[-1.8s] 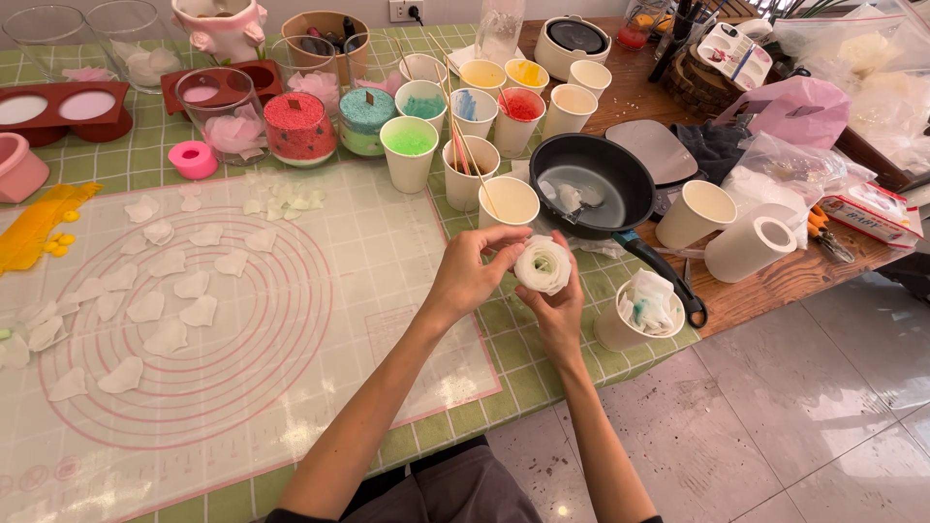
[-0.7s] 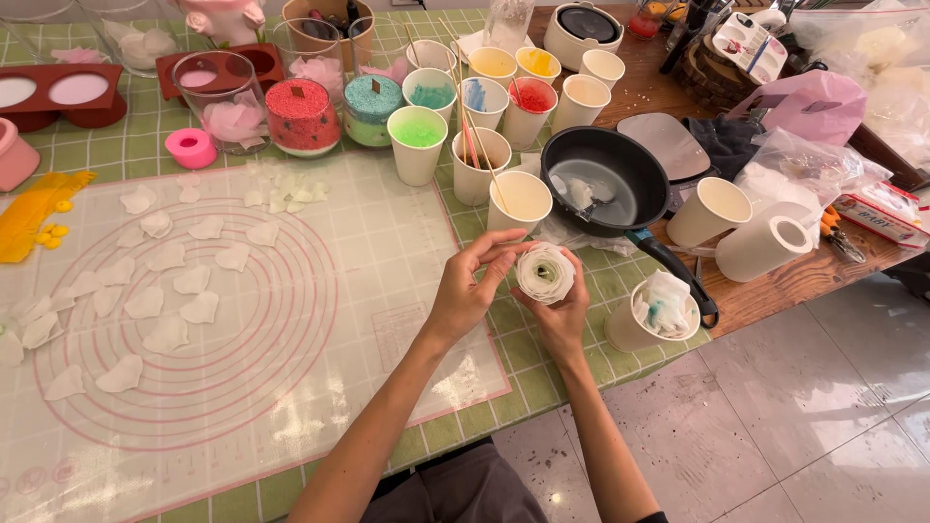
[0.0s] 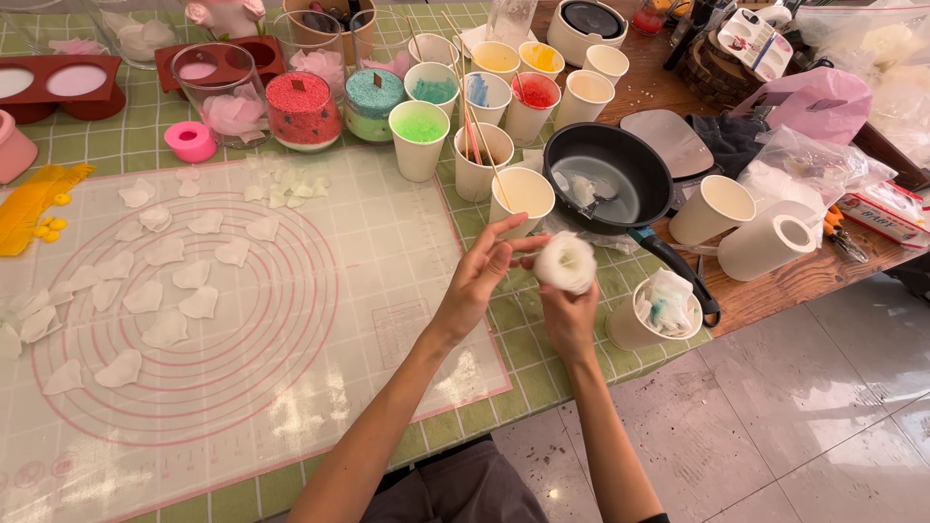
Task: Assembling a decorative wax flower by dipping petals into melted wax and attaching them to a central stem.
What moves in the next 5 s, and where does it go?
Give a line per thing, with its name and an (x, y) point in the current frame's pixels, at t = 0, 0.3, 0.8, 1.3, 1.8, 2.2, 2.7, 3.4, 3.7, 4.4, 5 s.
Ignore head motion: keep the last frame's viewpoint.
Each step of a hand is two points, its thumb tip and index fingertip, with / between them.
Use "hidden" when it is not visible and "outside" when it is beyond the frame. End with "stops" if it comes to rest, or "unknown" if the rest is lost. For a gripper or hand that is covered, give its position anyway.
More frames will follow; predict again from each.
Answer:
white wax flower: (565, 263) (581, 255) (575, 257) (587, 256) (585, 251) (557, 255) (561, 269) (553, 278) (556, 270) (554, 272) (544, 277)
left hand: (510, 248)/(528, 216) (528, 270)/(537, 215) (546, 285)/(541, 224) (560, 293)/(553, 228) (552, 284)/(548, 237) (533, 284)/(524, 277) (539, 293)/(542, 283) (525, 288)/(531, 276) (528, 289)/(528, 283) (526, 287)/(527, 285) (520, 257)/(538, 248)
right hand: (535, 284)/(556, 241) (591, 278)/(575, 233) (576, 282)/(562, 236) (606, 281)/(574, 236) (584, 271)/(572, 232) (533, 279)/(553, 237) (531, 323)/(540, 236) (521, 304)/(532, 251) (524, 304)/(546, 246) (523, 300)/(539, 251) (530, 300)/(560, 259)

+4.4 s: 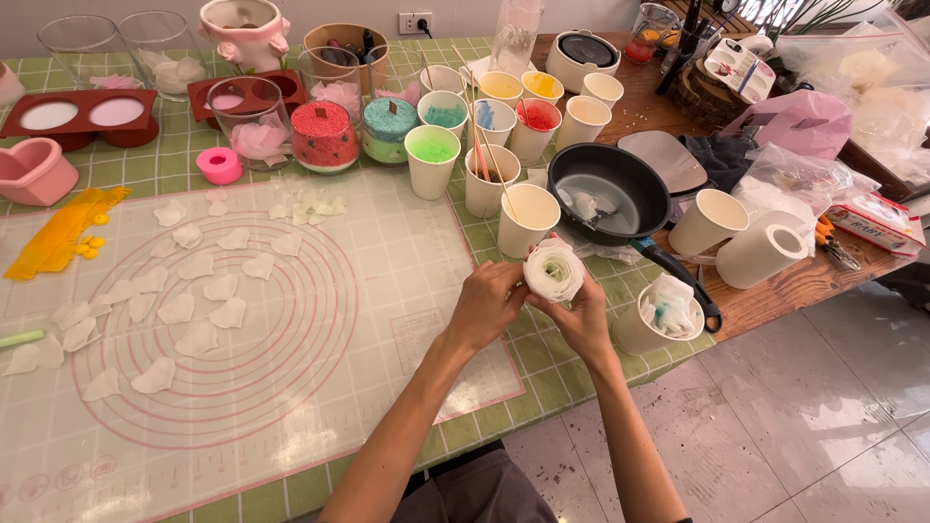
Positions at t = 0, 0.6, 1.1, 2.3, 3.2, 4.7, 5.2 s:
white wax flower: (554, 270) (545, 275) (547, 278) (544, 264) (558, 283) (591, 285) (582, 285)
white wax petal: (121, 291) (121, 291) (121, 291) hidden (365, 178) (602, 198) (564, 244)
left hand: (529, 286)/(529, 284) (522, 255)/(538, 247) (520, 250)/(533, 243) (85, 289)/(91, 286) (357, 173)/(357, 171) (605, 190)/(602, 188) (557, 238)/(553, 234)
right hand: (526, 298)/(539, 252) (532, 299)/(559, 260) (533, 301)/(554, 252) (522, 287)/(531, 253) (533, 303)/(556, 266) (561, 297)/(596, 266) (551, 301)/(588, 268)

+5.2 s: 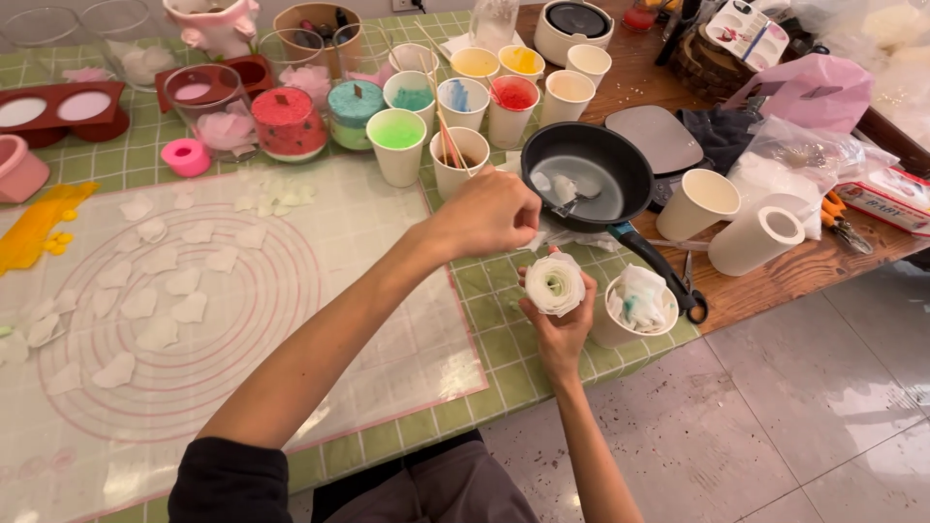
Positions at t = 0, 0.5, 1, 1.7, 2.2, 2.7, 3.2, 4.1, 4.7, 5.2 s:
white wax flower: (554, 283) (550, 281) (548, 279) (550, 279) (532, 256) (518, 263) (512, 265) (505, 265) (516, 262) (535, 259)
white wax petal: (535, 240) (545, 256) (540, 255) (539, 255) hidden hidden hidden hidden hidden hidden
left hand: (524, 234)/(522, 230) (526, 254)/(523, 251) (530, 253)/(532, 246) (536, 248)/(538, 242) (524, 280)/(515, 222) (514, 317)/(503, 235) (507, 314)/(499, 235) (506, 301)/(496, 240) (506, 306)/(494, 233) (495, 278)/(486, 258)
right hand: (521, 300)/(561, 265) (517, 298)/(549, 250) (516, 297)/(528, 266) (518, 294)/(527, 266) (504, 261)/(531, 222) (494, 269)/(513, 228) (486, 276)/(509, 238) (486, 284)/(506, 241) (497, 275)/(512, 241) (508, 268)/(539, 242)

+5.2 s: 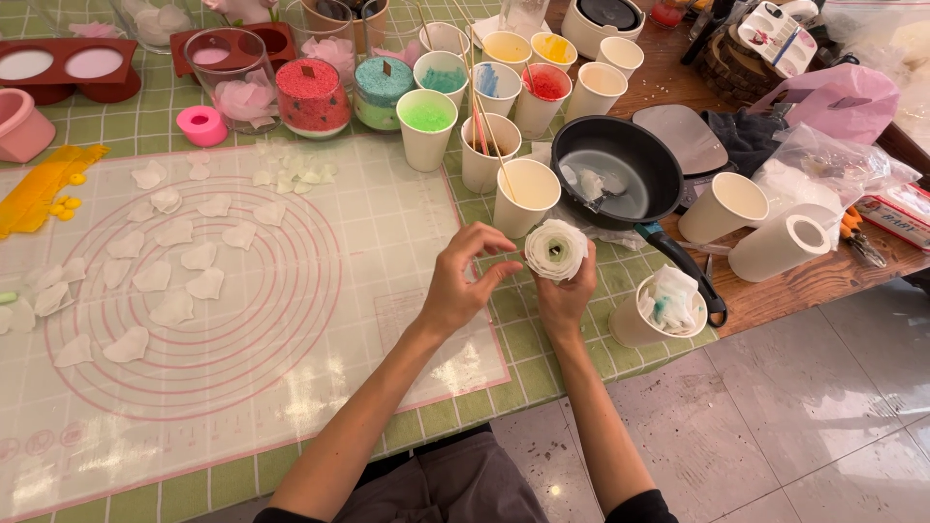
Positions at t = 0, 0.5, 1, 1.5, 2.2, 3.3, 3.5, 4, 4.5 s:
left hand: (520, 267)/(512, 246) (527, 276)/(520, 266) (508, 262)/(496, 260) (522, 276)/(516, 272) (515, 279)/(517, 235) (495, 246)/(491, 247) (493, 248)/(493, 255) (488, 272)/(486, 253) (47, 230)/(56, 224)

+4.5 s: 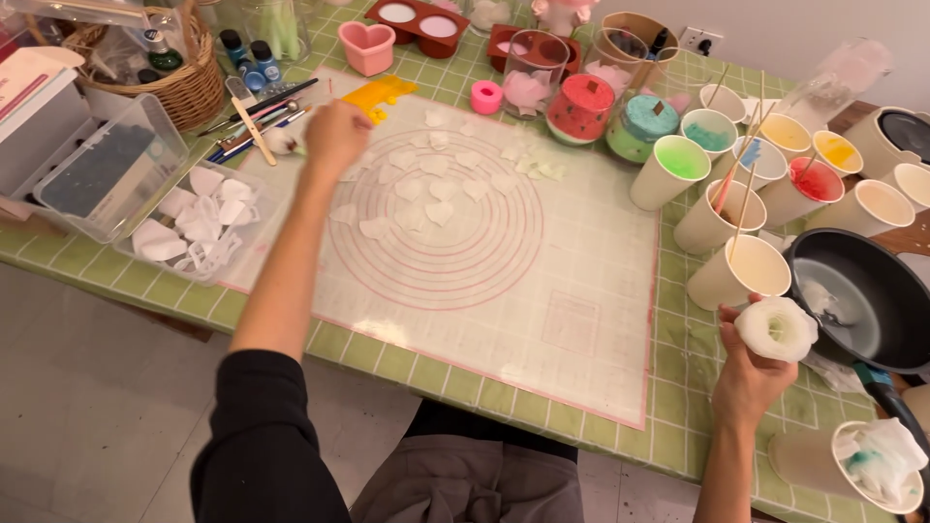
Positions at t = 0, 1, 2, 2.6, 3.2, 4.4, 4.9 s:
white wax flower: (776, 328) (777, 329) (801, 356) (803, 358) (779, 352) (772, 351) (770, 354)
white wax petal: hidden (391, 111) (845, 299) (822, 286) (792, 269) (785, 319) (777, 319)
left hand: (363, 126)/(369, 125) (387, 106)/(383, 102) (840, 291)/(843, 291) (848, 302)/(854, 307) (794, 265)/(789, 258) (784, 315)/(781, 309) (784, 313)/(784, 312)
right hand: (727, 323)/(757, 304) (732, 329)/(755, 310) (753, 346)/(800, 340) (756, 347)/(807, 344) (732, 347)/(789, 339) (725, 344)/(755, 328) (724, 346)/(744, 327)

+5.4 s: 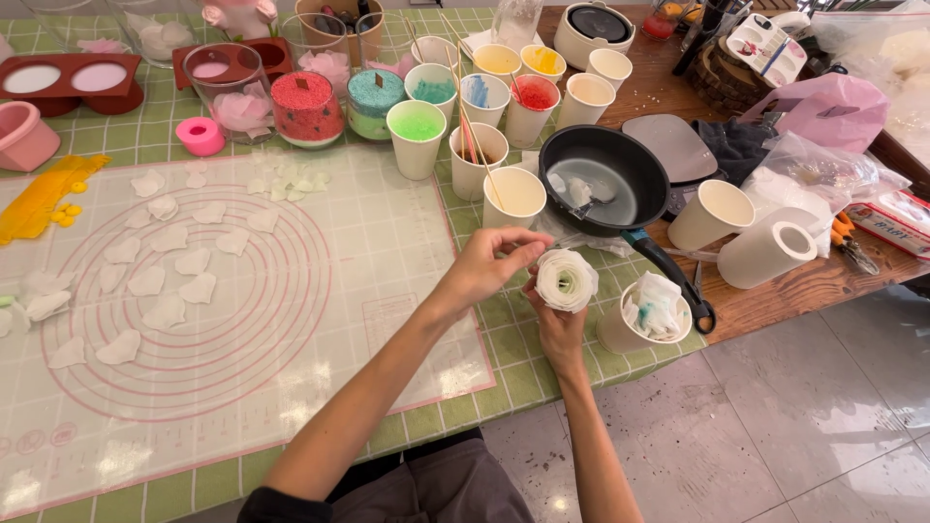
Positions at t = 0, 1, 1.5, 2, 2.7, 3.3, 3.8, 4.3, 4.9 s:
left hand: (539, 249)/(549, 246) (521, 247)/(545, 239) (527, 255)/(548, 240) (565, 323)/(544, 247) (560, 324)/(539, 245) (566, 328)/(549, 258) (566, 327)/(541, 251) (565, 325)/(544, 263) (548, 262)/(556, 249)
right hand: (530, 291)/(538, 269) (532, 291)/(548, 262) (538, 292)/(545, 273) (524, 286)/(571, 247) (528, 284)/(556, 253) (525, 286)/(557, 259) (530, 285)/(551, 260) (517, 280)/(545, 258) (529, 279)/(542, 263)

